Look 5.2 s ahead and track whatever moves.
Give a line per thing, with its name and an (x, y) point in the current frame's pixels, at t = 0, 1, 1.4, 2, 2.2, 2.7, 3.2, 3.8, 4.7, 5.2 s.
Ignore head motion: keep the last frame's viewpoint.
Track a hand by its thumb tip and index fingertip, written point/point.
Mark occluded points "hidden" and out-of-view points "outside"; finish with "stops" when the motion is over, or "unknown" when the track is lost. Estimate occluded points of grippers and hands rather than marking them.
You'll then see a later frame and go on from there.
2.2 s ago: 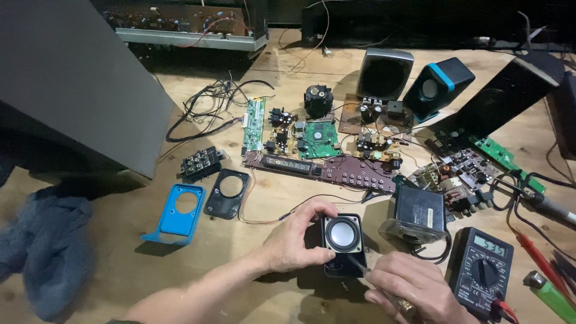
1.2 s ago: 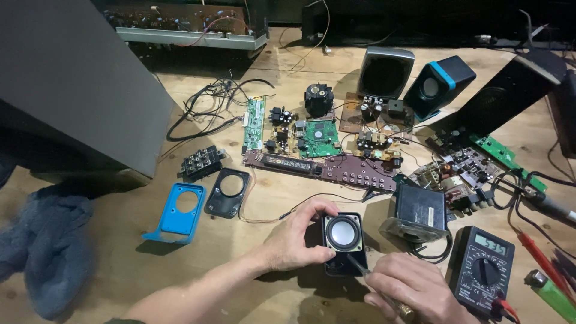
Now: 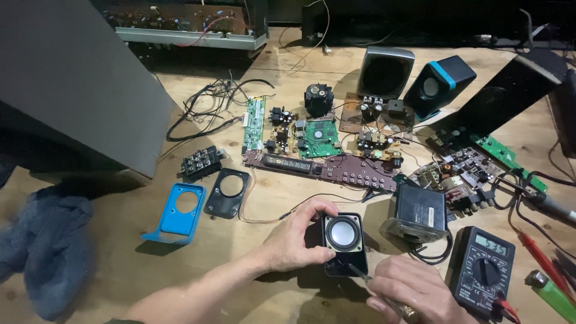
clear-handled screwdriver: (382, 291) (392, 265) (399, 269) (388, 268) (389, 269) (389, 270) (381, 284) (385, 280) (383, 284) (388, 279)
right hand: (366, 297)/(368, 289) (387, 268)/(380, 264) (392, 270)/(388, 265) (382, 274)/(376, 264) (383, 272)/(378, 265) (383, 275)/(377, 268) (366, 293)/(369, 281) (371, 287)/(373, 277) (370, 296)/(375, 284) (375, 284)/(373, 280)

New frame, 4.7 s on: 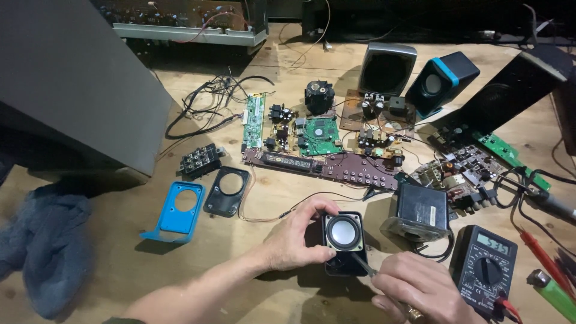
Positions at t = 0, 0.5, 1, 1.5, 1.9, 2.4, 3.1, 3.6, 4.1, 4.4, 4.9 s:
clear-handled screwdriver: (384, 284) (389, 279) (393, 280) (392, 286) (391, 287) (382, 281) (387, 281) (389, 281) (390, 276) (390, 277) (403, 279)
left hand: (329, 252)/(335, 215) (329, 252)/(335, 215) (329, 252)/(335, 214) (327, 254)/(334, 215) (328, 253)/(334, 216) (328, 253)/(334, 215) (328, 253)/(334, 215) (329, 252)/(335, 215) (333, 252)/(337, 214) (333, 252)/(337, 215) (337, 271)/(340, 207)
right hand: (371, 296)/(376, 284) (376, 285)/(374, 280) (382, 282)/(379, 283) (382, 286)/(376, 285) (387, 294)/(380, 279) (380, 290)/(374, 283) (385, 290)/(378, 275) (389, 291)/(383, 277) (388, 282)/(382, 271) (388, 281)/(382, 272) (399, 275)/(391, 274)

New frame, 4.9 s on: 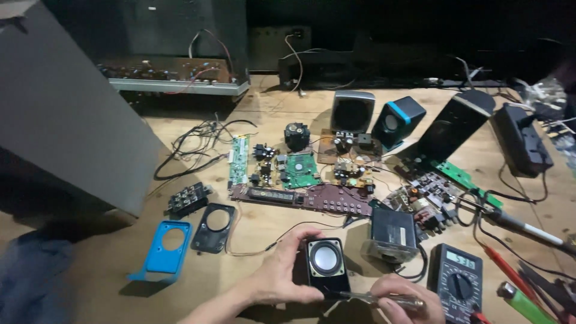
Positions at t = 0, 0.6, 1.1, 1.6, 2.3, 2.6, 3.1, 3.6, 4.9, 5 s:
small black speaker with exposed silver cone: (327, 268) (327, 260) (330, 252) (331, 249) (334, 247) (333, 246) (330, 241) stops
clear-handled screwdriver: (382, 299) (390, 295) (405, 277) (376, 272) (380, 269) (378, 268) (380, 267) (378, 265) (372, 264) (372, 264)
left hand: (319, 294)/(319, 234) (323, 296)/(325, 228) (327, 284)/(327, 220) (321, 254)/(325, 219) (326, 251)/(326, 219) (332, 270)/(327, 217) (331, 271)/(326, 213) (330, 270)/(324, 212) (318, 248)/(320, 210) (319, 246)/(319, 210)
right hand: (378, 295)/(371, 295) (387, 294)/(379, 290) (403, 274)/(395, 274) (373, 267)/(370, 269) (377, 268)/(368, 269) (376, 267)/(369, 267) (378, 267)/(370, 266) (376, 266)/(368, 265) (368, 267)/(363, 261) (368, 267)/(362, 261)

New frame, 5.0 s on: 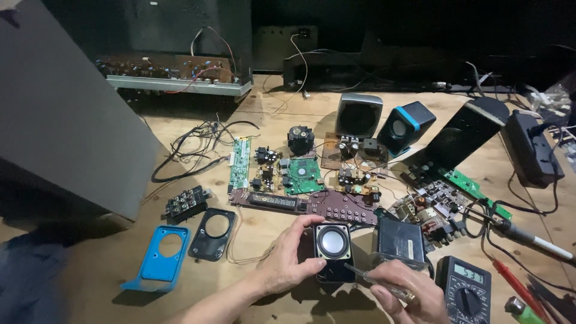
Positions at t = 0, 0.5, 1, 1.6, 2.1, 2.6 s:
clear-handled screwdriver: (379, 282) (379, 282) (379, 281) (378, 285) (395, 289) (372, 265)
right hand: (374, 285)/(367, 277) (376, 286)/(369, 278) (375, 284)/(368, 276) (373, 287)/(368, 284) (392, 292)/(383, 283) (367, 268)/(359, 250)

